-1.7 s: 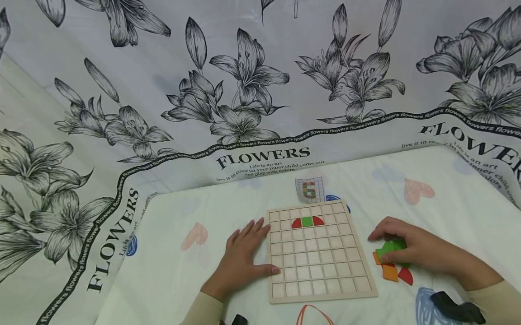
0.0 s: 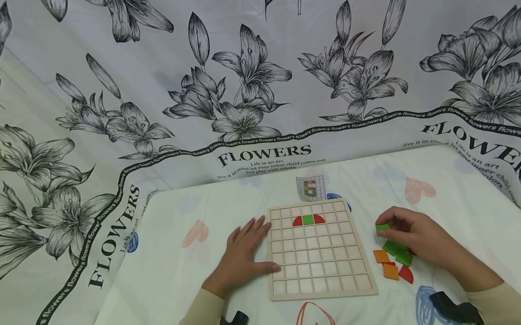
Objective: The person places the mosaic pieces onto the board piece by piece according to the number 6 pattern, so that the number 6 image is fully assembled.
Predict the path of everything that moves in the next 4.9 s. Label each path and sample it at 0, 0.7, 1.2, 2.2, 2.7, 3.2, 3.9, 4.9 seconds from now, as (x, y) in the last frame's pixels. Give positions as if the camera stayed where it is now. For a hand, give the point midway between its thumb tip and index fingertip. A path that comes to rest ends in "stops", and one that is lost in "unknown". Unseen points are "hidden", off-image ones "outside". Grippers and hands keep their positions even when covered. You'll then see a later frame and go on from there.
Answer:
green square tile: (383, 227) (373, 227) (343, 223) (307, 213) (302, 226) (299, 231) stops
right hand: (375, 230) (367, 227) (336, 224) (300, 213) (296, 224) (296, 230) (294, 228) (301, 208)

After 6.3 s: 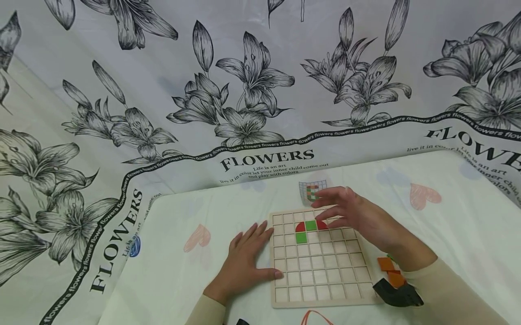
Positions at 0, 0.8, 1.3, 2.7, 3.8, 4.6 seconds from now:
green square tile: (406, 252) (406, 252) (406, 252) (406, 246) (397, 243) (355, 258)
right hand: (324, 194) (362, 200) (382, 209) (401, 247) (395, 242) (349, 255)

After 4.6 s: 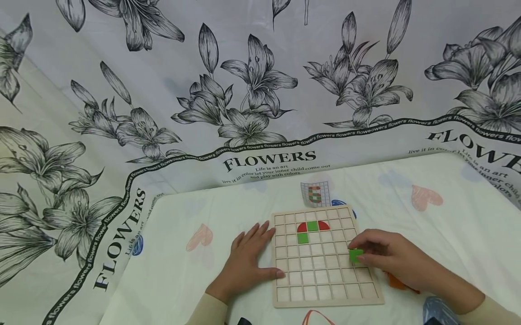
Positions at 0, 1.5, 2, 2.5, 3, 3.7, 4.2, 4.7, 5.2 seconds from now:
green square tile: (357, 257) (304, 245) stops
right hand: (350, 254) (299, 244) (298, 249) (297, 244) (296, 239) (299, 228) (307, 217) (329, 211) (354, 212)

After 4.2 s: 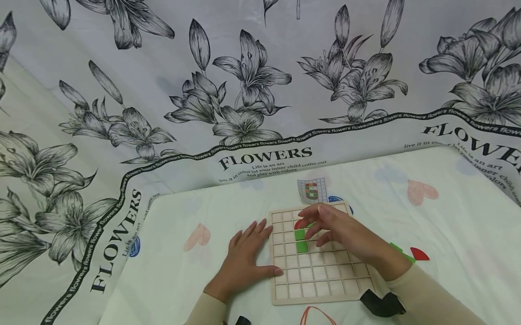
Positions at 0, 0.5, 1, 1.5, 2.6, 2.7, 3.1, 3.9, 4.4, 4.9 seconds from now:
green square tile: (396, 247) (396, 247) (396, 247) (396, 247) (396, 247) (396, 247) (395, 249) (390, 236) (371, 234) (341, 233)
right hand: (303, 214) (325, 208) (350, 208) (374, 217) (392, 250) (392, 251) (389, 251) (386, 239) (365, 234) (335, 234)

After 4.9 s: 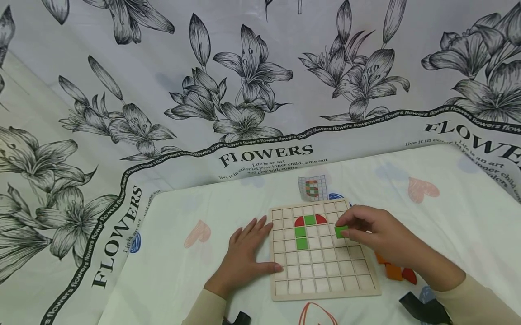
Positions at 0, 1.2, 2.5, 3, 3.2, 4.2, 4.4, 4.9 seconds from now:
green square tile: (341, 231) (303, 254) stops
right hand: (335, 232) (297, 251) (293, 246) (299, 231) (306, 222) (398, 224) (403, 232) (413, 248)

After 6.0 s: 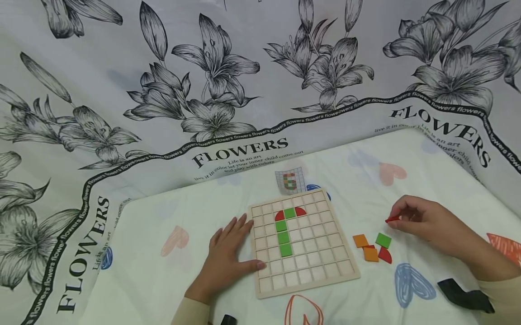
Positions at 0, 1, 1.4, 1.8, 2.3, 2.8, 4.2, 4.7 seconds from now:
red quarter-circle tile: (393, 219) (308, 227) (289, 252) (286, 261) stops
right hand: (387, 223) (305, 231) (284, 251) (282, 260) (283, 265) (282, 267) (281, 263) (283, 267)

